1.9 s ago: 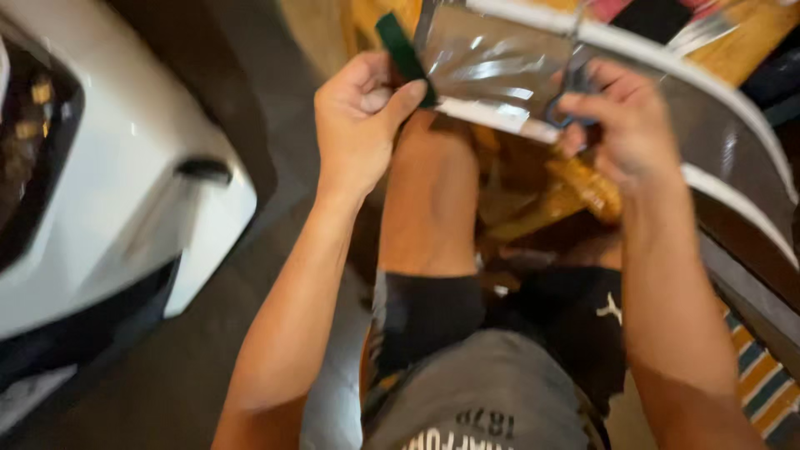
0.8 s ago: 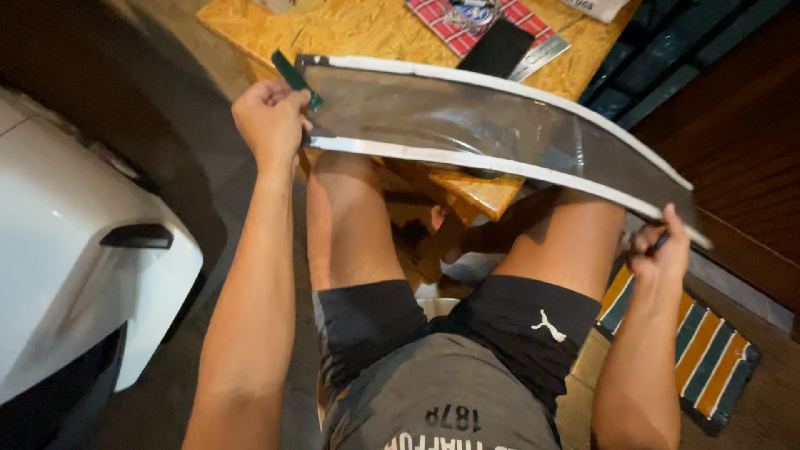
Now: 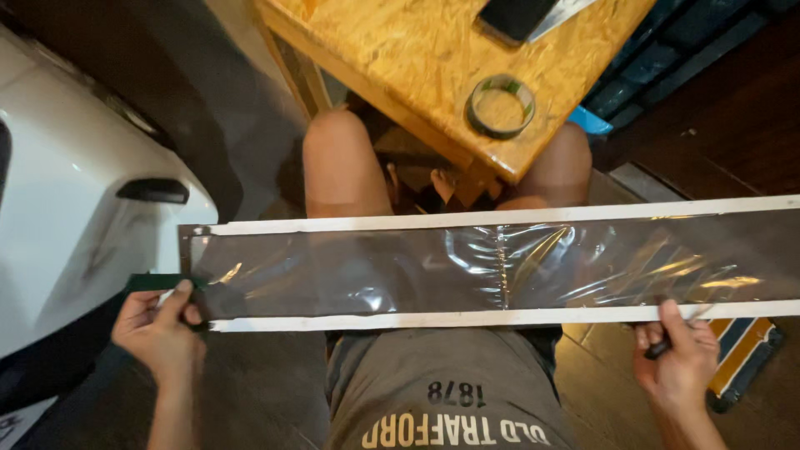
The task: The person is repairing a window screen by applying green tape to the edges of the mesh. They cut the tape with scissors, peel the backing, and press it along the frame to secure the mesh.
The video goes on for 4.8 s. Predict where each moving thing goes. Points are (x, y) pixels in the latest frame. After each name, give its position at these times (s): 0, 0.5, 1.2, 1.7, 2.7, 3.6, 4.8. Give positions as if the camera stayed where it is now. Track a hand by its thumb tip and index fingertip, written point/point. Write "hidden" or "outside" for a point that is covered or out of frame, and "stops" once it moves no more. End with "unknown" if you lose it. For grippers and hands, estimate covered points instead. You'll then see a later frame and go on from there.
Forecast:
long clear plastic sheet with white edges: (502, 266) (434, 250) (294, 275) stops
scissors with black and blue handles: (669, 340) (618, 303) (401, 252) (378, 249) (389, 245) (379, 241) (358, 246)
green tape strip: (160, 283) (218, 265) (319, 200) (319, 181) (334, 180) (335, 185) (312, 197)
left hand: (188, 281)/(176, 286) (222, 274)/(227, 276) (326, 208)/(326, 202) (331, 207)/(319, 197) (341, 208)/(337, 203) (340, 214)/(337, 204) (312, 219)/(317, 220)
right hand: (672, 298)/(670, 319) (592, 320)/(580, 297) (404, 267)/(381, 239) (375, 278)/(369, 241) (388, 277)/(382, 241) (374, 273)/(372, 243) (350, 274)/(353, 244)

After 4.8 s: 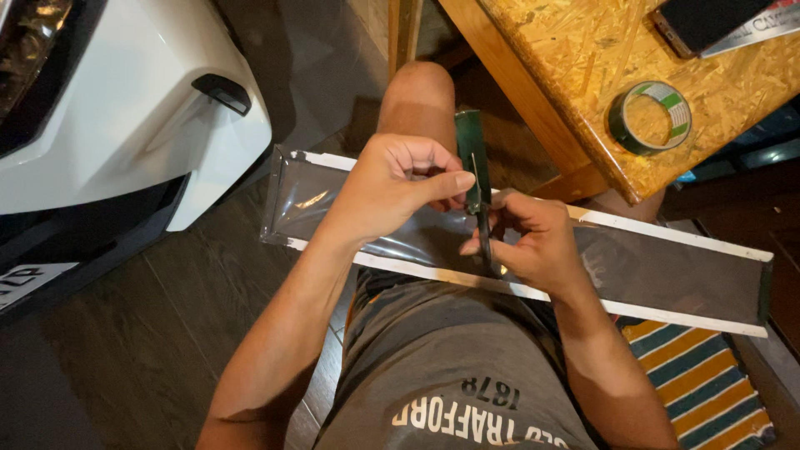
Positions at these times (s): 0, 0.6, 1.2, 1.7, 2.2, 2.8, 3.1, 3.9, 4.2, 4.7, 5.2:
long clear plastic sheet with white edges: (522, 244) (522, 244) (522, 244) (522, 244) (522, 244) (522, 244) (522, 244) (522, 244) (522, 244) (363, 209) (366, 202)
scissors with black and blue handles: (482, 222) (475, 225) (464, 214) (459, 206) (453, 206) (447, 209) (449, 208) (559, 31) hidden hidden hidden
green tape strip: (471, 156) (461, 157) (454, 161) (450, 163) (442, 176) (419, 177) (419, 175) (309, 141) (247, 173) (232, 186) (242, 164)
green tape strip: hidden hidden hidden hidden (461, 167) (432, 153) (431, 151) (278, 114) (215, 146) (186, 203) (204, 191)
left hand: (465, 180)/(464, 183) (449, 156)/(449, 160) (443, 156)/(443, 164) (442, 156)/(441, 165) (439, 168)/(435, 170) (419, 165)/(423, 166) (417, 165)/(428, 166) (295, 148)/(271, 127) (254, 197)/(210, 150) (219, 222)/(183, 202) (235, 191)/(205, 189)
right hand: (464, 249)/(477, 219) (457, 245)/(466, 211) (442, 246)/(449, 211) (436, 234)/(458, 214) (433, 235)/(450, 199) (425, 246)/(436, 205) (428, 240)/(439, 210) (554, 47)/(589, 17) (405, 52)/(419, 29) (253, 156)/(255, 157) (250, 136)/(256, 141)

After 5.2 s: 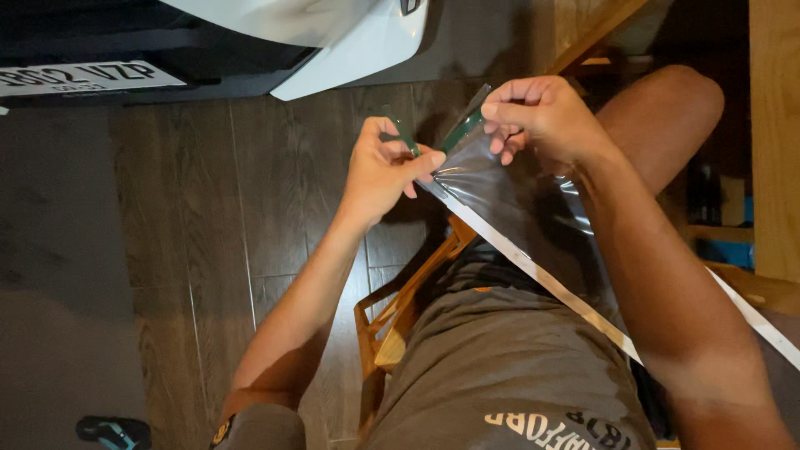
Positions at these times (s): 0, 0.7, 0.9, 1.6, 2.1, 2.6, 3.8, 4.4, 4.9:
long clear plastic sheet with white edges: (594, 256) (591, 249) (596, 255) (603, 263) (605, 270) (606, 269) (627, 279) (621, 318) (650, 329)
green tape strip: (458, 132) (463, 135) (468, 139) (470, 151) (474, 151) (489, 140) (473, 153) (425, 165) (479, 155)
green tape strip: (400, 138) (414, 142) (420, 148) (430, 159) (438, 160) (438, 166) (440, 175) (467, 155) (523, 172)
left hand: (433, 155)/(398, 135) (440, 158)/(404, 137) (446, 164)/(412, 144) (458, 173)/(424, 153) (463, 176)/(431, 156) (470, 172)/(437, 155) (466, 185)/(436, 166) (500, 162)/(471, 141) (530, 190)/(516, 177)
right hand: (489, 110)/(490, 117) (484, 114)/(495, 103) (498, 112)/(506, 103) (492, 137)/(502, 129) (491, 141)/(502, 133) (478, 172)/(508, 106) (518, 136)/(526, 107) outside outside

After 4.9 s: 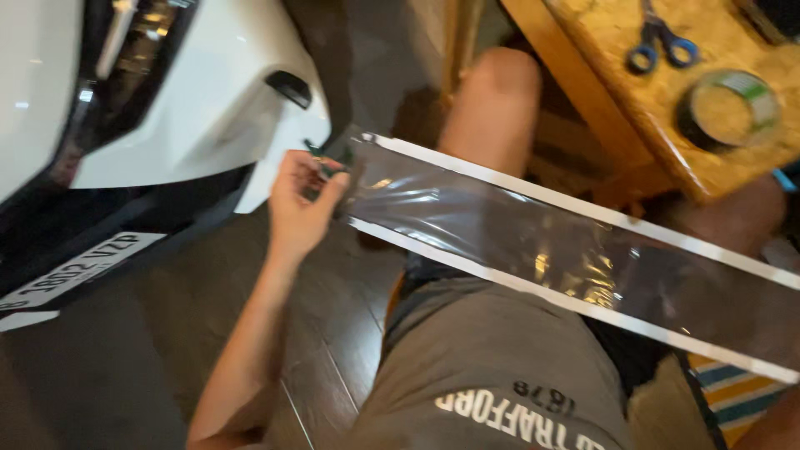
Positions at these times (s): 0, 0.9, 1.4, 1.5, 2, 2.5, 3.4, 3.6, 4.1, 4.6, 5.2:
long clear plastic sheet with white edges: (581, 259) (577, 266) (577, 266) (599, 267) (647, 281) (645, 279) (685, 278) (685, 278) (685, 278) (685, 278) (622, 244)
green tape strip: (346, 172) hidden hidden hidden hidden hidden (449, 208) (449, 208) (449, 208) (449, 208) (448, 197)
green tape strip: (322, 162) (507, 162) (721, 270) (774, 283) outside outside (687, 249) (679, 237) outside hidden hidden
left hand: (341, 175)/(318, 170) (491, 213)/(494, 173) (677, 310)/(707, 269) (730, 316)/(760, 281) (799, 289)/outside (783, 286)/outside (682, 288)/(690, 254) (639, 273)/(644, 223) (525, 232)/(518, 187) (436, 234)/(419, 213) (450, 236)/(461, 239)
right hand: (748, 266)/(765, 251) (547, 217)/(546, 190) outside outside outside outside (708, 263)/(707, 261) (707, 246)/(709, 248) outside (701, 187)/(717, 188) (479, 249)/(476, 234)

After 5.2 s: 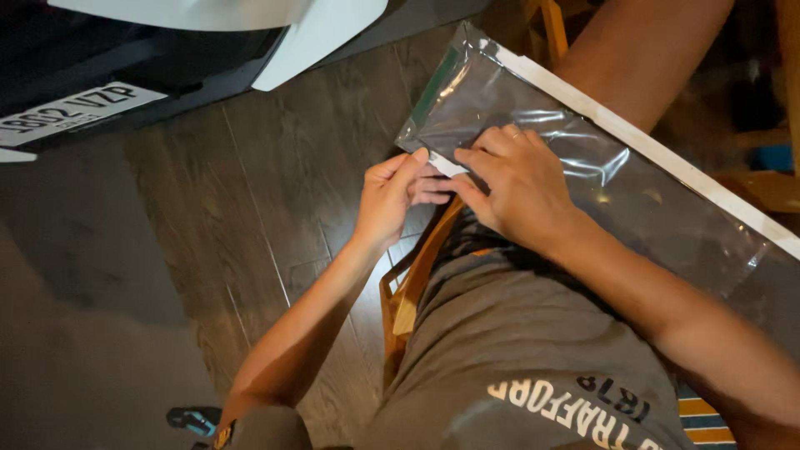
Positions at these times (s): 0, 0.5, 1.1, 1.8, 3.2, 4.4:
long clear plastic sheet with white edges: (681, 231) (655, 221) (672, 227) (676, 228) (660, 236) (682, 235)
green tape strip: (434, 87) (428, 84) (424, 83) (428, 88) (442, 46) (440, 41)
left hand: (419, 154)/(436, 162) (416, 152)/(431, 164) (409, 156)/(422, 170) (413, 156)/(429, 163) (480, 34)/(468, 33) (483, 30)/(470, 31)
right hand: (458, 186)/(460, 159) (438, 174)/(451, 178) (421, 183)/(430, 176) (435, 160)/(435, 145) (511, 58)/(524, 52) (503, 55)/(508, 45)

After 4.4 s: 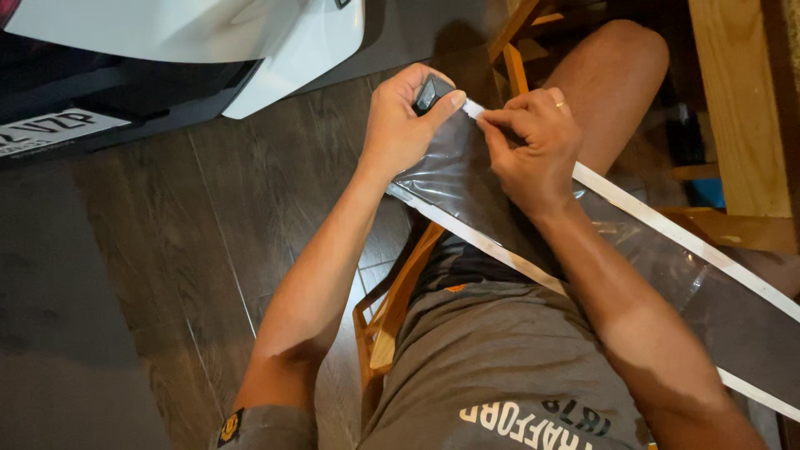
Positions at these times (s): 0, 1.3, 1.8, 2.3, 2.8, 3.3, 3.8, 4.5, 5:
long clear plastic sheet with white edges: (631, 269) (635, 268) (615, 267) (613, 266) (614, 264) (617, 257) (618, 252) (624, 255) (626, 253)
right hand: (481, 119)/(485, 112) (484, 129)/(485, 119) (478, 121)/(487, 116) (480, 111)/(489, 107) (478, 132)/(496, 106) (487, 114)/(485, 100) (472, 110)/(482, 99) (491, 117)/(471, 91) (479, 99)/(486, 89)

